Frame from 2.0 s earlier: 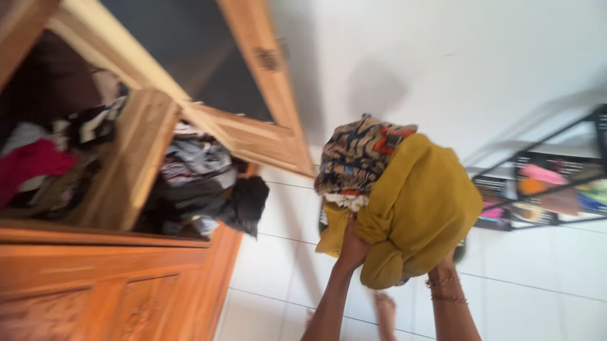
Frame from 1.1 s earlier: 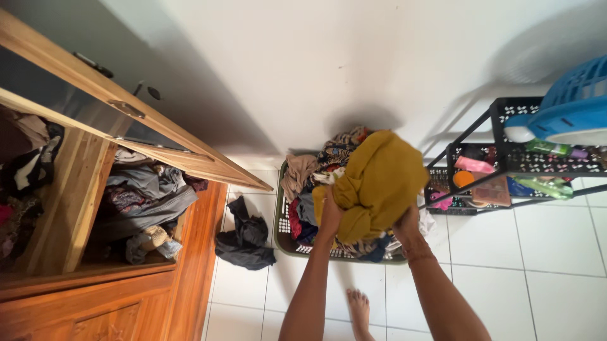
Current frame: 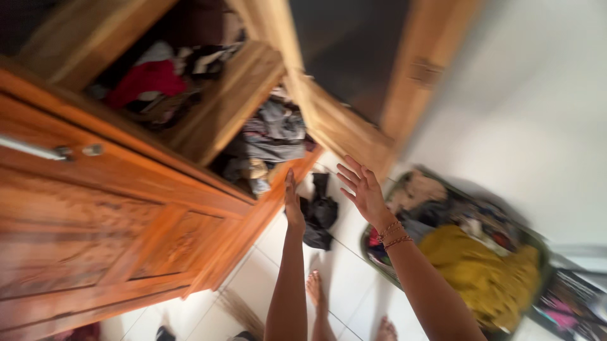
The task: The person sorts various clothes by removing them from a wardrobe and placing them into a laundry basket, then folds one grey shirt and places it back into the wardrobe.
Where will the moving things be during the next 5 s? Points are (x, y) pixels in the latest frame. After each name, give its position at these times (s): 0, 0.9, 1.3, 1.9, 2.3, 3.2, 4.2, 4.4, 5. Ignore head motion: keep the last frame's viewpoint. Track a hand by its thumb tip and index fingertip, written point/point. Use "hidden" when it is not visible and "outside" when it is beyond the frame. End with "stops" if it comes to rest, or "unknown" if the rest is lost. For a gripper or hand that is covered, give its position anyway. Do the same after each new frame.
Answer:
grey, maroon and beige clothes bundle: (270, 133) (270, 133) (268, 139) (264, 135) (264, 146) (312, 199) (568, 300) (515, 277) (483, 256)
left hand: (287, 185)/(290, 171) (256, 160)/(237, 161) (253, 138)/(230, 146) (252, 133)/(231, 143) (256, 148)/(234, 148) (294, 224)/(276, 204) (538, 295)/(527, 258) (508, 272)/(479, 241) (484, 256)/(453, 227)
right hand: (366, 167)/(347, 159) (295, 128)/(303, 121) (274, 104)/(296, 87) (262, 125)/(274, 102) (267, 139)/(276, 120) (322, 207)/(344, 185) outside (540, 293)/(562, 289) (479, 284)/(491, 288)

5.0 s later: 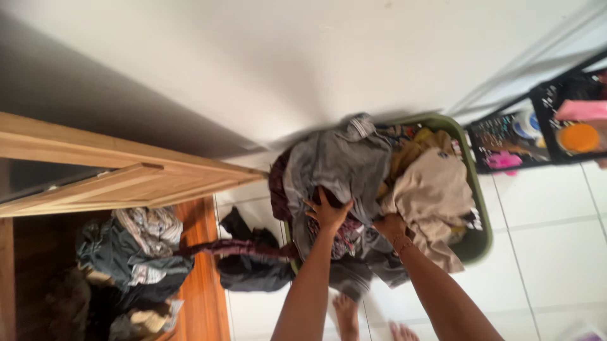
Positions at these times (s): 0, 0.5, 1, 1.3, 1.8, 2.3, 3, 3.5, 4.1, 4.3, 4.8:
grey, maroon and beige clothes bundle: (365, 194) (370, 193) (379, 213) stops
dark grey, tan and striped clothes bundle: (133, 265) (133, 265) (133, 265) (133, 265) (133, 265) (181, 222) (151, 247) (206, 220) (392, 197) (405, 196) (385, 202)
left hand: (353, 202)/(318, 187) (340, 207)/(320, 192) (146, 282)/(140, 278) (93, 316)/(92, 317) (76, 279)/(66, 305) (80, 252)/(93, 249) (37, 299)/(50, 293) (87, 317)/(91, 292) (423, 219)/(365, 191) (426, 222)/(382, 198) (403, 231)/(377, 212)
right hand: (370, 226)/(385, 221) (369, 237)/(407, 223) (162, 247)/(186, 229) (117, 263)/(150, 249) (106, 220)/(135, 194) (104, 226)/(117, 219) (67, 275)/(84, 255) (185, 265)/(187, 244) (437, 212)/(441, 195) (431, 208)/(461, 176) (408, 223)/(426, 202)

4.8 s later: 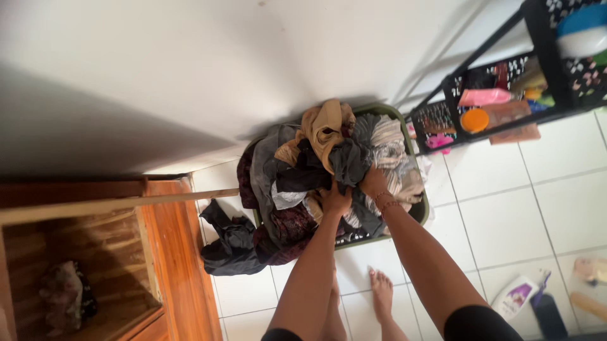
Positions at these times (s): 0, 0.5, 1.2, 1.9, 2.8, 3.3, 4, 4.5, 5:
dark grey, tan and striped clothes bundle: (341, 166) (351, 175) (340, 192) stops
pale beige garment: hidden hidden (397, 185) (397, 185) (397, 185) (397, 185) (402, 215) (387, 250) (266, 302)
left hand: (351, 188)/(334, 174) (354, 201)/(331, 184) (423, 249)/(421, 250) (401, 221)/(388, 224) (341, 219)/(321, 217) (419, 227)/(411, 218) (407, 213)/(405, 213) (340, 216)/(348, 211) (208, 232)/(209, 215)
right hand: (356, 182)/(371, 165) (379, 196)/(380, 180) (455, 227)/(447, 225) (415, 217)/(412, 215) (392, 195)/(385, 187) (423, 206)/(416, 205) (399, 191)/(392, 194) (403, 191)/(384, 190) (283, 187)/(273, 173)

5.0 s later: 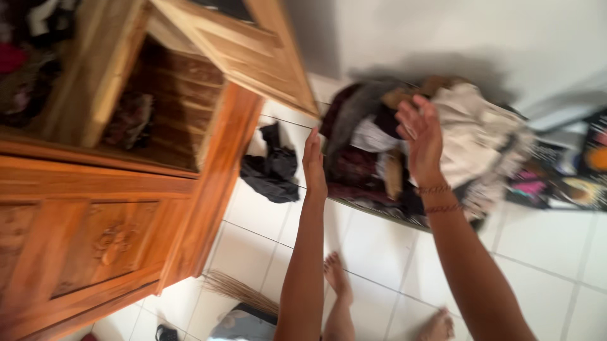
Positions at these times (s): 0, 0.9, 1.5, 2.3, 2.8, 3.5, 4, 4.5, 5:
black shorts with striped waistband: (272, 170) (272, 170) (263, 177) (319, 143) (388, 131) (370, 146) (410, 127) (360, 133) (427, 120)
left hand: (314, 141)/(315, 129) (233, 171)/(231, 167) (252, 178)/(244, 165) (281, 79)/(303, 91) (372, 114)/(362, 50) (373, 65)/(383, 51) (385, 68)/(397, 49) (379, 32)/(398, 22) (318, 63)/(321, 66)
right hand: (428, 114)/(413, 102) (274, 153)/(279, 154) (253, 162)/(257, 164) (329, 158)/(341, 110) (408, 122)/(408, 106) (418, 161)/(420, 127) (465, 134)/(469, 105) (472, 119)/(482, 116) (545, 175)/(545, 160)

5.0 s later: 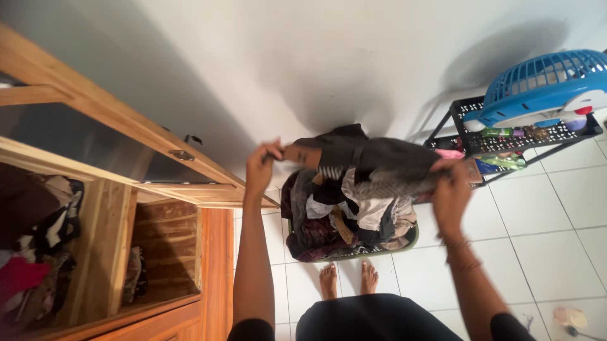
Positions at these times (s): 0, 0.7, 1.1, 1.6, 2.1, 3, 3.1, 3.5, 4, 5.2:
black shorts with striped waistband: (365, 161) (365, 191) (366, 182) (354, 206) (356, 209) (354, 164) (363, 193) (369, 201) (373, 200) (278, 224)
left hand: (275, 154)/(279, 157) (351, 222)/(347, 215) (299, 252)/(299, 239) (331, 255)/(334, 255) (335, 201)/(323, 204) (341, 184)/(338, 182) (348, 207)/(345, 208) (359, 196)/(352, 193) (356, 214)/(354, 222) (251, 217)/(252, 203)
right hand: (442, 177)/(436, 169) (422, 203)/(417, 202) (419, 145)/(418, 150) (373, 148)/(380, 144) (380, 194)/(384, 198) (382, 193)/(379, 181) (382, 215)/(385, 210) (380, 205)/(389, 196) (364, 243)/(360, 208) (309, 212)/(303, 188)

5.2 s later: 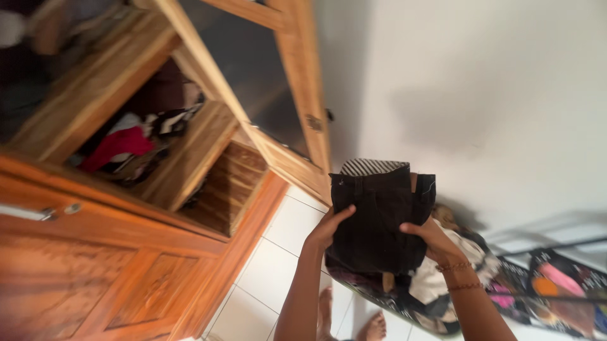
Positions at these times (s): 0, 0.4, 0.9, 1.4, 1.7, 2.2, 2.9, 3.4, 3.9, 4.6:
black shorts with striped waistband: (381, 218) (241, 216) outside outside outside outside outside outside hidden hidden
left hand: (353, 206)/(346, 200) (239, 194)/(231, 183) outside outside outside outside outside (21, 40)/(60, 10) (354, 120)/(378, 104) (382, 211)/(382, 207)
right hand: (403, 224)/(397, 206) (278, 222)/(301, 158) outside outside outside outside outside (195, 23)/(184, 1) (559, 216)/(539, 173) (447, 232)/(454, 231)

